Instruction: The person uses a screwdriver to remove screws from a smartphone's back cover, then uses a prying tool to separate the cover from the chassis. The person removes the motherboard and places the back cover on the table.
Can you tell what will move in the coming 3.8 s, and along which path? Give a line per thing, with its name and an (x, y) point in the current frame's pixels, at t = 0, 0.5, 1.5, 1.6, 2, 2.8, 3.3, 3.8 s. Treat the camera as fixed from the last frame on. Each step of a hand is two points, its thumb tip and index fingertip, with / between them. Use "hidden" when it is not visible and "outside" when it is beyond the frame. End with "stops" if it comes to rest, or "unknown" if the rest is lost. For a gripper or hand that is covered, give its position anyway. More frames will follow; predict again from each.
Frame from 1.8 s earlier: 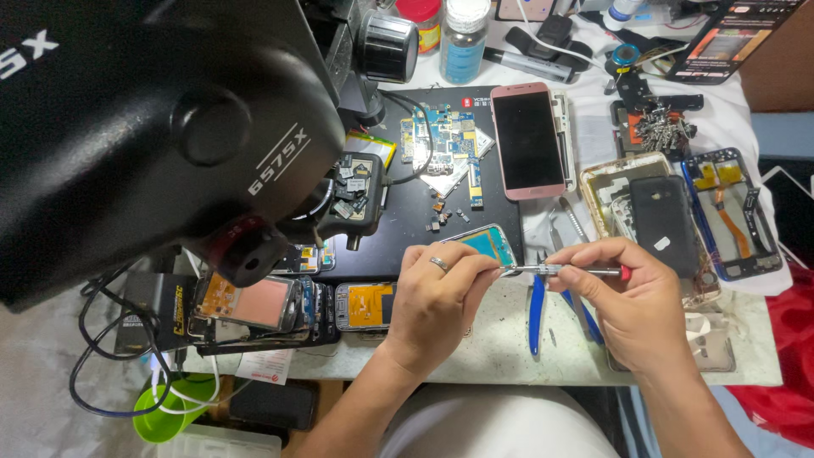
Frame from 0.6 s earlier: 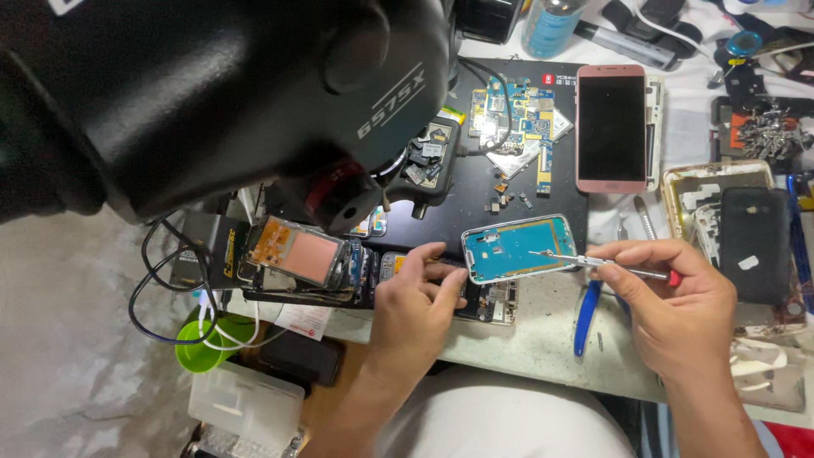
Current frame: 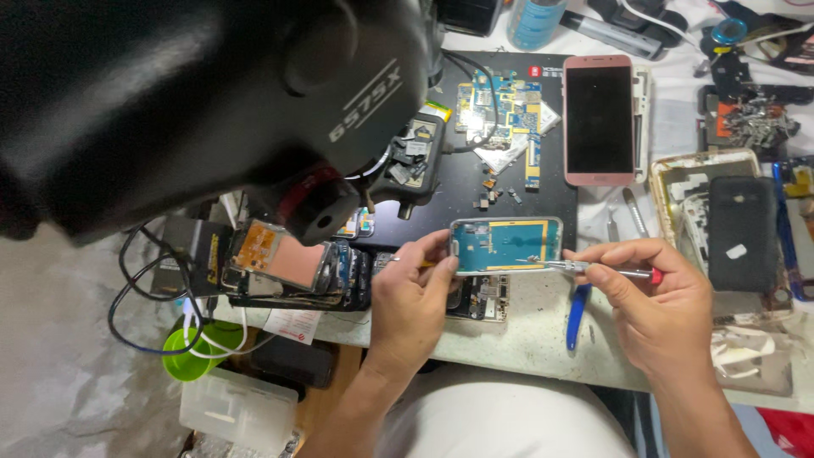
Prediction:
silver screwdriver with red cap: (600, 268) (571, 324) (543, 335) stops
teal phone motherboard: (506, 246) (498, 237) (548, 248) (543, 250) (559, 239) (557, 251) (550, 253) (543, 253)
silver-white phone housing frame: (506, 246) (498, 237) (547, 245) (542, 249) (560, 237) (557, 250) (550, 252) (543, 251)
left hand: (453, 258)/(452, 233) (444, 241)/(450, 213) (534, 267)/(536, 238) (538, 262)/(541, 258) (532, 236)/(551, 239) (547, 243)/(543, 265) (525, 222)/(521, 264) (511, 218)/(540, 245)
right hand: (598, 272)/(606, 259) (569, 333)/(581, 329) (567, 261)/(556, 255) (569, 260)/(556, 260) (594, 228)/(558, 245) (574, 251)/(552, 257) (544, 259)/(529, 265) (557, 250)/(533, 246)

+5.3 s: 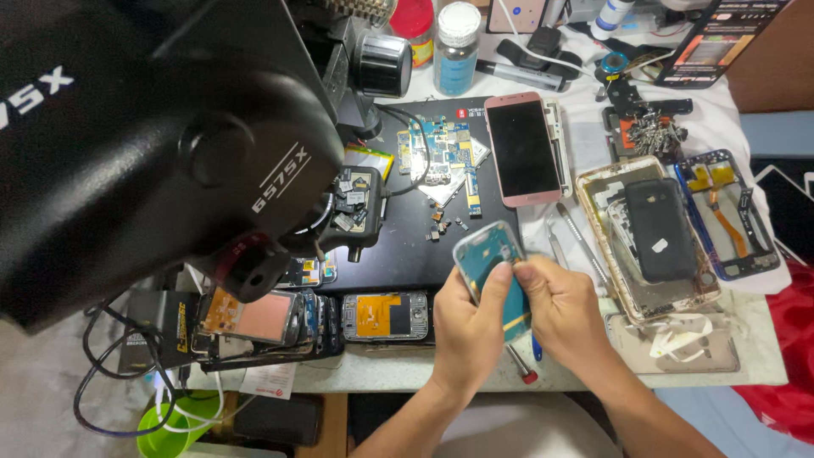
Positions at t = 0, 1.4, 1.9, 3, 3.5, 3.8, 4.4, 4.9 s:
teal phone motherboard: (500, 282) (524, 293) (512, 302) (510, 290) (488, 271) (459, 259) (451, 260) (490, 271)
silver-white phone housing frame: (499, 281) (523, 293) (512, 302) (510, 290) (488, 271) (459, 259) (451, 260) (490, 271)
left hand: (504, 266)/(508, 265) (499, 291)/(485, 262) (494, 264)/(499, 259) (476, 240)/(491, 268) (441, 233)/(463, 231) (406, 226)/(427, 221) (398, 229)/(417, 224) (437, 238)/(457, 232)
right hand: (523, 266)/(521, 283) (567, 261)/(553, 259) (527, 266)/(510, 264) (516, 246)/(500, 259) (514, 269)/(515, 260) (510, 362)/(505, 343) (496, 369)/(496, 357) (626, 350)/(628, 337)

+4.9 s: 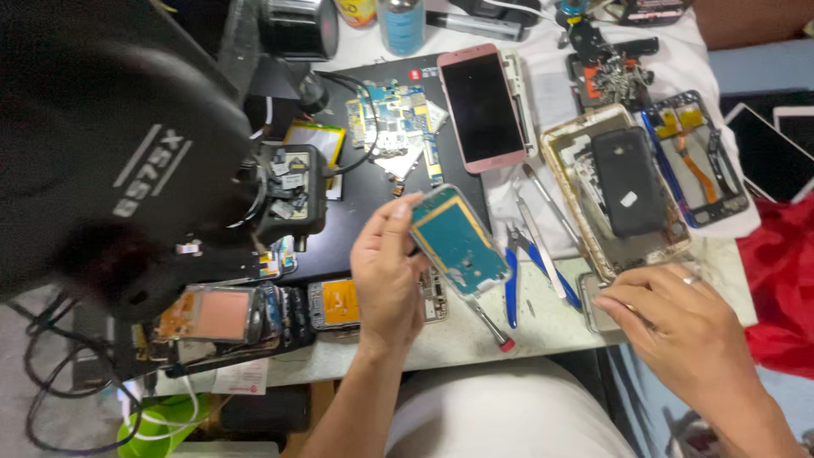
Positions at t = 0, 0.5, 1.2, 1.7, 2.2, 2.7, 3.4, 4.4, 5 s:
teal phone motherboard: (458, 240) (503, 278) (505, 293) (489, 256) (501, 255) (494, 257) (485, 236) (470, 250) (470, 248)
silver-white phone housing frame: (458, 240) (503, 278) (505, 293) (491, 256) (501, 255) (495, 257) (485, 235) (469, 250) (467, 249)
left hand: (397, 211)/(420, 201) (449, 231)/(482, 229) (463, 236)/(492, 249) (416, 228)/(450, 231) (431, 254)/(448, 248) (413, 242)/(439, 262) (447, 279)/(438, 233) (450, 266)/(444, 228) (445, 258)/(448, 228)
right hand: (604, 308)/(606, 295) (508, 268)/(497, 244) (496, 300)/(495, 261) (495, 314)/(539, 231) (495, 256)/(488, 245) (497, 266)/(492, 258) (501, 271)/(515, 217) (490, 310)/(495, 226) (490, 305)/(499, 235)

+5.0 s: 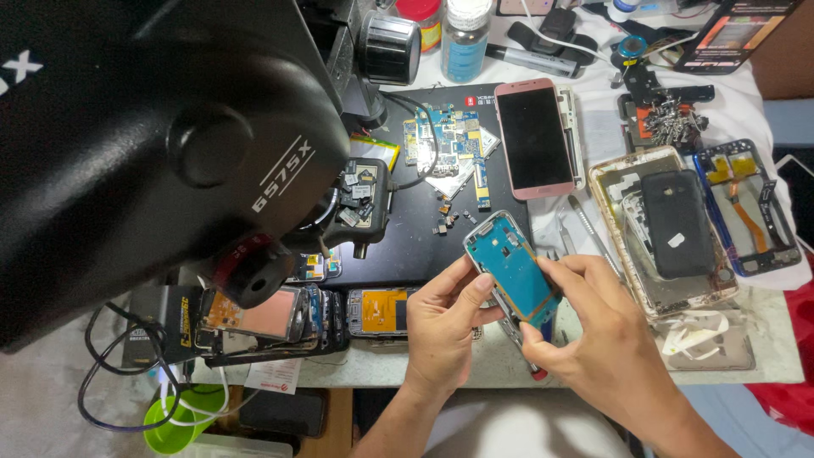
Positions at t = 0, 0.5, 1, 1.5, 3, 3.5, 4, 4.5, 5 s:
teal phone motherboard: (513, 270) (517, 272) (536, 259) (556, 248) (555, 261) (555, 262) (557, 263) (554, 262) (537, 270)
silver-white phone housing frame: (510, 271) (512, 272) (504, 269) (496, 275) (490, 279) (463, 261) (425, 274) (406, 272) (456, 275)
left hand: (487, 278)/(490, 249) (494, 287)/(491, 254) (479, 274)/(482, 246) (470, 275)/(477, 254) (463, 274)/(473, 255) (435, 259)/(441, 240) (400, 262)/(405, 248) (389, 260)/(395, 242) (435, 260)/(442, 243)
right hand: (529, 328)/(545, 261) (518, 329)/(539, 267) (560, 317)/(556, 259) (597, 265)/(566, 262) (597, 276)/(559, 270) (594, 277)/(558, 273) (597, 276)/(563, 275) (595, 276)/(560, 272) (575, 282)/(542, 283)

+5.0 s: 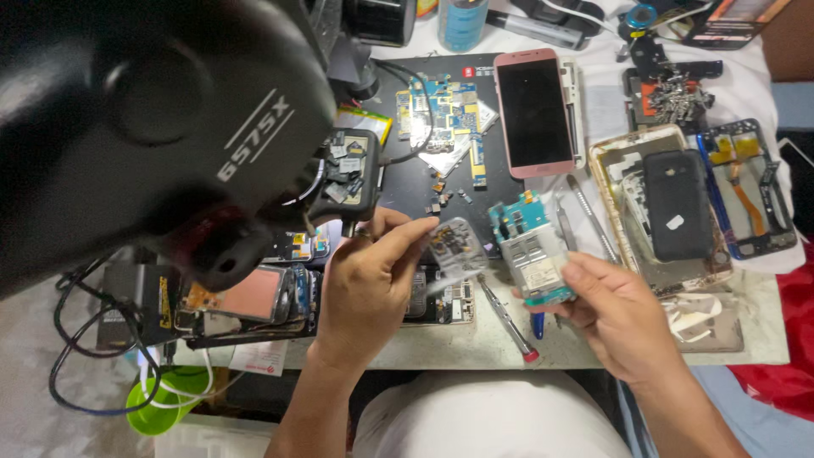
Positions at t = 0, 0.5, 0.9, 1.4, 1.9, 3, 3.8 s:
teal phone motherboard: (532, 252) (576, 234) (549, 287) (521, 240) (535, 292) (499, 293) (434, 286)
silver-white phone housing frame: (448, 256) (472, 261) (633, 208) (692, 181) (680, 196) stops
left hand: (426, 240)/(434, 222) (463, 233)/(463, 224) (602, 176)/(627, 151) (683, 158)/(676, 145) (672, 163)/(674, 139) (481, 279)/(488, 261) (420, 251)/(436, 251)
right hand: (571, 264)/(536, 265) (615, 256)/(587, 247) (569, 276)/(550, 266) (565, 288)/(543, 276) (567, 286)/(546, 272) (531, 275)/(518, 258) (574, 263)/(578, 252)

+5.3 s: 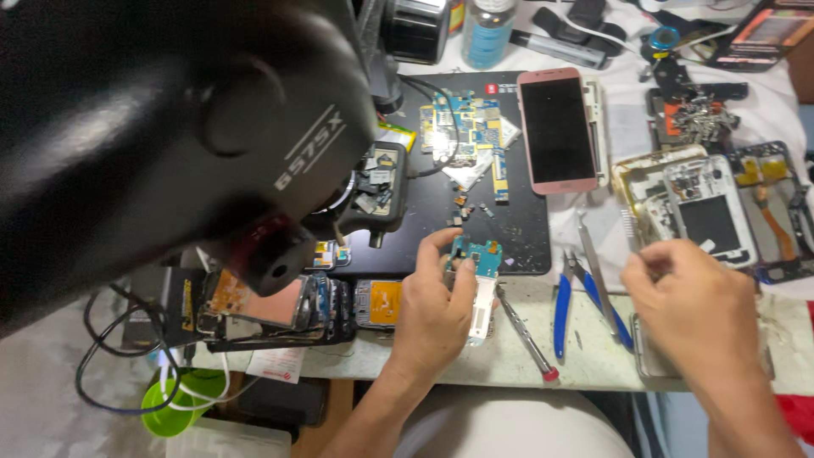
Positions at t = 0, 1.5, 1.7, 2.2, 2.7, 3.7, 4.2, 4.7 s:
metal prying tool with ribbed handle: (631, 232) (584, 260) (581, 264) (575, 267) (554, 318) (543, 344) (528, 352) (601, 265)
left hand: (470, 259)/(462, 233) (484, 265)/(475, 229) stops
right hand: (634, 263)/(648, 262) (530, 270)/(530, 256) (529, 271)/(528, 260) (521, 271)/(519, 259) (506, 282)/(509, 270) (504, 300)/(504, 281) (502, 309)/(498, 285) (546, 259)/(550, 248)

